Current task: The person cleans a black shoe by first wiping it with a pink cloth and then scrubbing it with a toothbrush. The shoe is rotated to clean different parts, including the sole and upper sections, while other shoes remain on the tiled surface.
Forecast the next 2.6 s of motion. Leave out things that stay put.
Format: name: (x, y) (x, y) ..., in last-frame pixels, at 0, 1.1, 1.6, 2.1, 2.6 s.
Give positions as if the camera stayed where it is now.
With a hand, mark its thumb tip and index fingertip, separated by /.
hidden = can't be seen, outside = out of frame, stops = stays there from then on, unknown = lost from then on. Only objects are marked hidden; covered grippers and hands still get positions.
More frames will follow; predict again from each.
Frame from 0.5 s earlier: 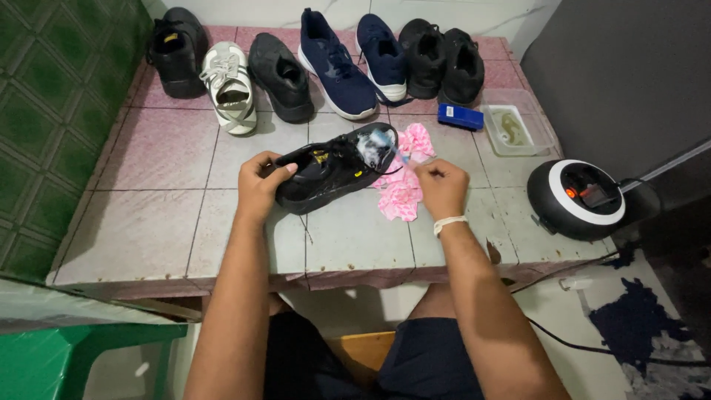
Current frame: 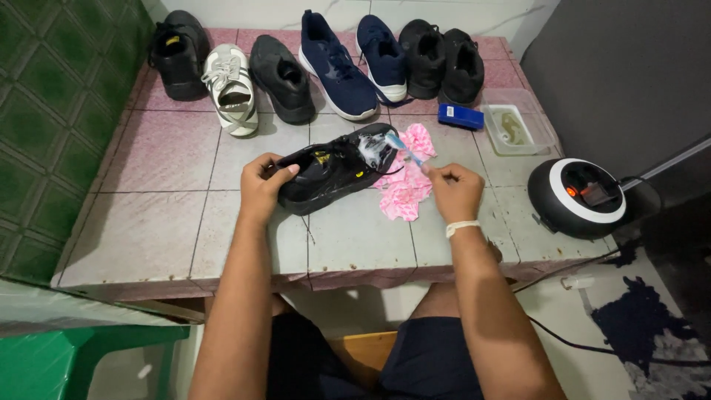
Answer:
blue toothbrush: (416, 159) (423, 166) (402, 184) (397, 185) (418, 165)
right hand: (429, 172)/(432, 176) (440, 174)/(441, 175) (419, 185)/(423, 183) (415, 188)/(417, 184) (433, 177)/(436, 168)

